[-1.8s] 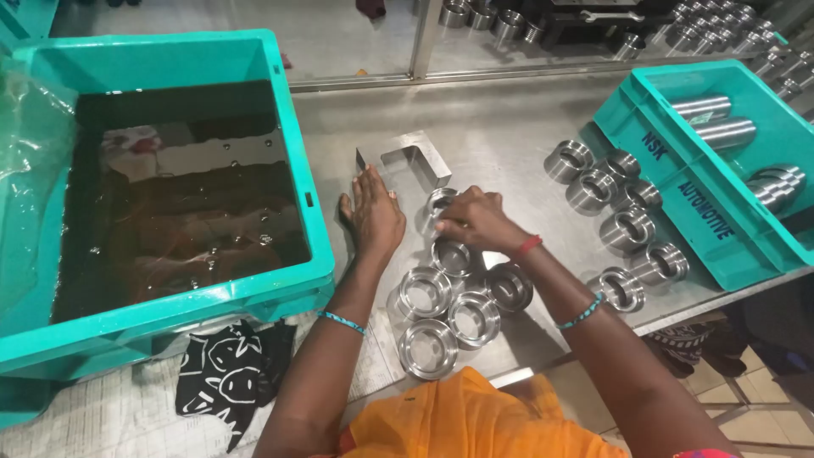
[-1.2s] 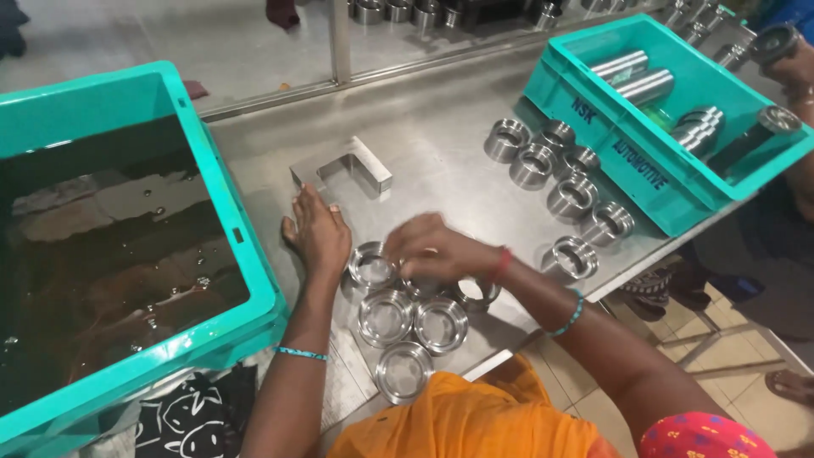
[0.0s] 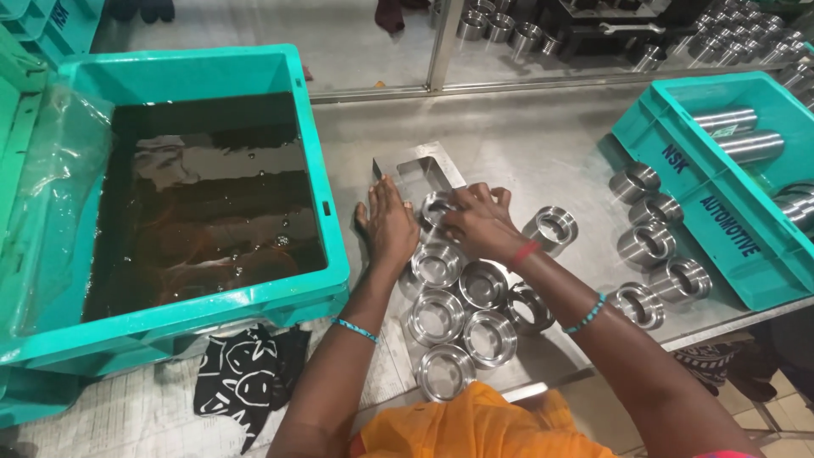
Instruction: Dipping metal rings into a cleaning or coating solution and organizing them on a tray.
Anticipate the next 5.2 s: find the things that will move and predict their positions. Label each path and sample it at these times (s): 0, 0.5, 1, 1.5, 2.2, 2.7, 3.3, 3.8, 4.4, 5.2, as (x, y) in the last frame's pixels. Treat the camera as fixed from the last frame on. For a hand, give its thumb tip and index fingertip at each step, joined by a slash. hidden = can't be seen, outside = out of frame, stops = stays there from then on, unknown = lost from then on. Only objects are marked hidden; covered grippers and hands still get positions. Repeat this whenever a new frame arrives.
steel ring: (439, 212) (419, 182) (502, 252) (526, 290) stops
steel ring: (551, 229) (551, 229) (551, 229) (547, 230) (428, 201) (426, 187) (427, 182) (434, 198) (538, 248) (538, 248)
steel ring: (646, 243) (646, 243) (646, 243) (646, 243) (646, 243) (646, 243) (646, 243) (646, 243) (646, 243) (589, 213)
steel ring: (656, 211) (656, 211) (656, 211) (656, 211) (656, 211) (656, 211) (656, 211) (656, 211) (656, 211) (594, 170)
left hand: (408, 205)/(384, 175) (407, 205)/(383, 177) (408, 208)/(385, 179) (408, 206)/(385, 177) (408, 211)/(385, 180) (410, 211)/(390, 182) (415, 217)/(408, 183) (416, 219)/(407, 181) (412, 212)/(407, 176) (406, 212)/(401, 177)
right hand: (446, 241)/(442, 231) (431, 209)/(427, 200) (518, 283)/(512, 266) (550, 236)/(551, 229) (437, 225)/(435, 223) (431, 212)/(429, 205) (431, 208)/(424, 194) (429, 225)/(437, 206) (587, 213)/(579, 217) (556, 193)/(565, 162)

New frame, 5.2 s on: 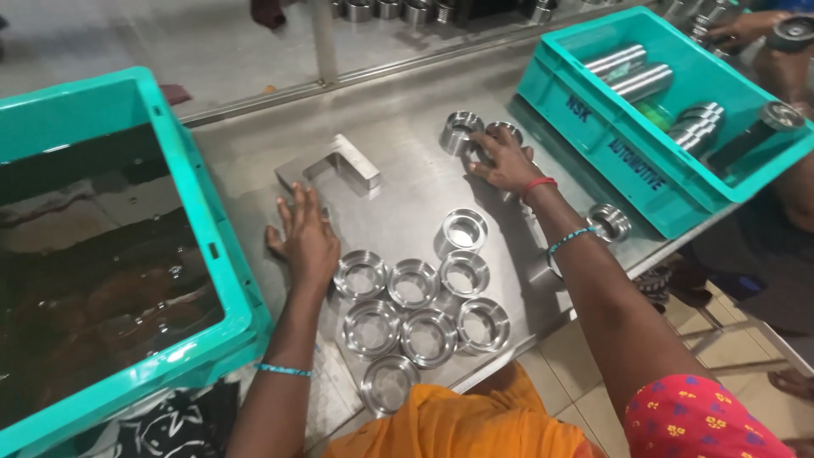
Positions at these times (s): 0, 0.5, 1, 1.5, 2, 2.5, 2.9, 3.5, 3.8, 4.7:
steel ring: (507, 181) (415, 191) (339, 192) (336, 189) (362, 218) (396, 243) stops
steel ring: (565, 261) (565, 261) (565, 261) (565, 261) (565, 261) (565, 261) (543, 247) (399, 180) (340, 213) (349, 210)
steel ring: (502, 137) (500, 175) stops
right hand: (472, 168)/(474, 136) (423, 201)/(415, 192) (353, 218)/(349, 212) (348, 216)/(345, 206) (359, 250)/(366, 231) (427, 282)/(426, 253) (521, 261)/(542, 255) (412, 201)/(410, 186) (355, 227)/(350, 215) (360, 233)/(357, 219)

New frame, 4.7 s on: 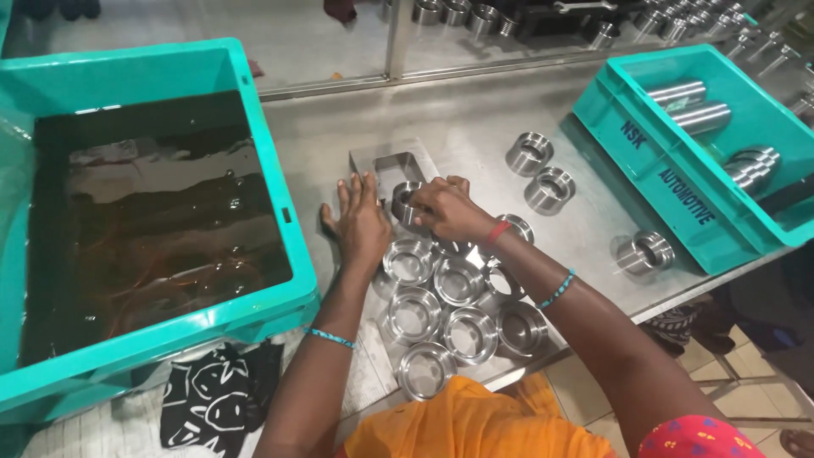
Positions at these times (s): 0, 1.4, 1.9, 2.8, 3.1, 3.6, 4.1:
steel ring: (410, 201) (489, 207) (474, 211) hidden hidden hidden hidden
steel ring: (549, 190) (555, 198) (547, 212) stops
bunch of three steel rings: hidden hidden hidden (484, 226) (490, 222) (396, 144) (177, 166)
left hand: (380, 206)/(368, 174) (378, 206)/(369, 173) (380, 209)/(368, 177) (349, 407)/(357, 352) (255, 449)/(246, 395) (280, 447)/(259, 411) (288, 442)/(265, 408)
right hand: (417, 223)/(416, 210) (527, 207)/(541, 197) (460, 228)/(462, 215) (503, 245)/(471, 245) (494, 241)/(476, 232) (416, 169)/(386, 142) (200, 170)/(163, 183)

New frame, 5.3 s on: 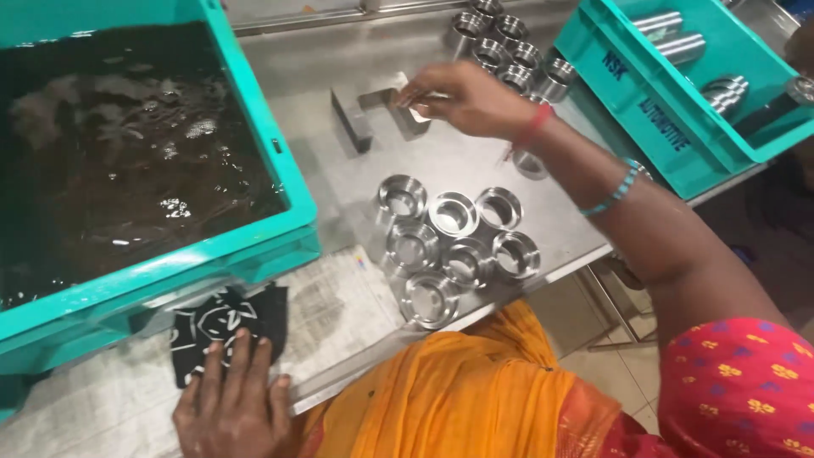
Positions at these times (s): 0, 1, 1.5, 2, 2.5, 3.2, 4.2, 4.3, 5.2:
bunch of three steel rings: hidden (416, 200) (369, 76) (29, 47) hidden hidden hidden hidden hidden
left hand: (280, 374)/(263, 343) (287, 375)/(269, 343) (306, 368)/(279, 341) (298, 337)/(288, 334) unknown
right hand: (416, 113)/(399, 101) (435, 222)/(403, 210) (378, 101)/(347, 72) (55, 50)/(34, 63) (1, 18)/outside (332, 146)/(302, 130) (494, 299)/(456, 231) (477, 310)/(453, 230) (432, 266)/(403, 240)

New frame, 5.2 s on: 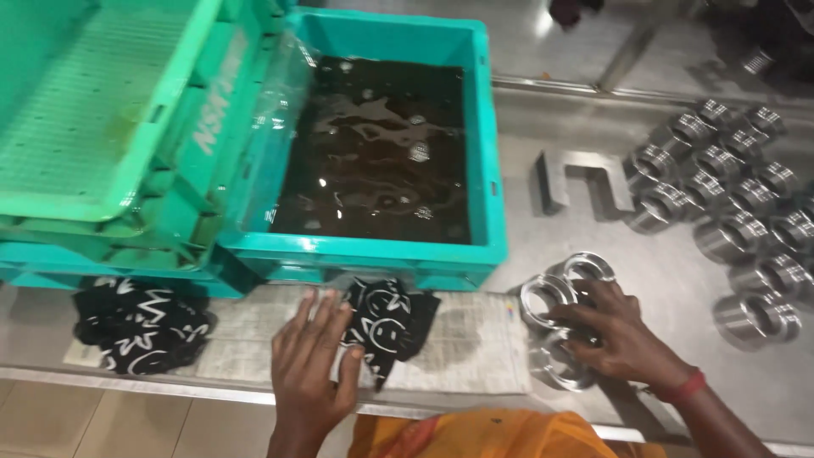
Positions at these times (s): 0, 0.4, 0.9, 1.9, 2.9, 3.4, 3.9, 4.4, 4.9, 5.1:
bunch of three steel rings: hidden hidden hidden hidden (390, 18) outside (102, 166) (130, 151) stops
left hand: (353, 347)/(344, 308) (251, 317)/(226, 283) (235, 314)/(212, 286) (227, 315)/(209, 288) (232, 316)/(214, 291) (225, 318)/(210, 291) (221, 315)/(211, 288) (227, 314)/(216, 290) (236, 315)/(222, 290) (238, 314)/(225, 288)
right hand: (568, 349)/(549, 310) (480, 234)/(457, 186) (371, 215)/(342, 180) (395, 210)/(367, 186) (378, 22)/(382, 2) outside (120, 173)/(104, 171) unknown

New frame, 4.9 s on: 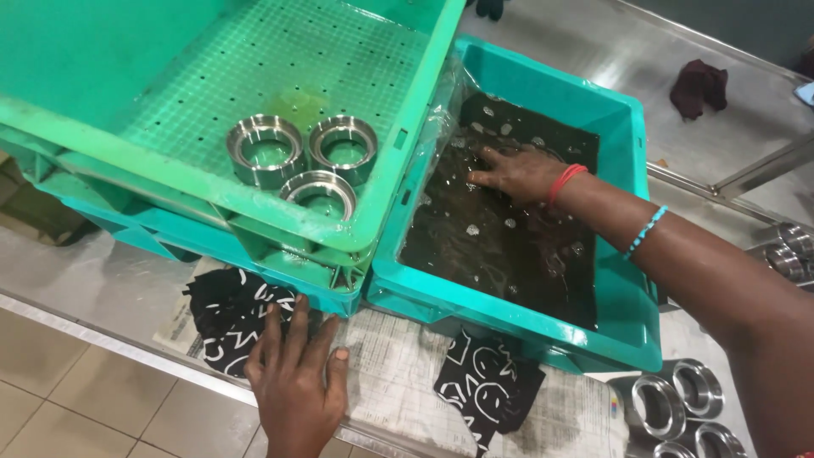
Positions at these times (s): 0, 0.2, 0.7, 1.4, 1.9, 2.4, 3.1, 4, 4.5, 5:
bunch of four steel rings: hidden hidden (470, 194) (627, 167) outside (339, 39) (388, 50) stops
left hand: (342, 351)/(332, 319) (342, 350)/(334, 317) (343, 347)/(336, 316) (346, 350)/(336, 321) (357, 345)/(342, 316) (367, 342)/(348, 312) (357, 350)/(342, 313) (358, 353)/(345, 316) (367, 344)/(352, 309) (370, 346)/(354, 312)
right hand: (511, 199)/(468, 179) (499, 190)/(466, 183) (502, 213)/(465, 197) (637, 176)/(616, 144) outside (389, 70)/(352, 52) (592, 219)/(569, 195) (578, 248)/(509, 217) (567, 264)/(535, 237) (551, 222)/(532, 192)

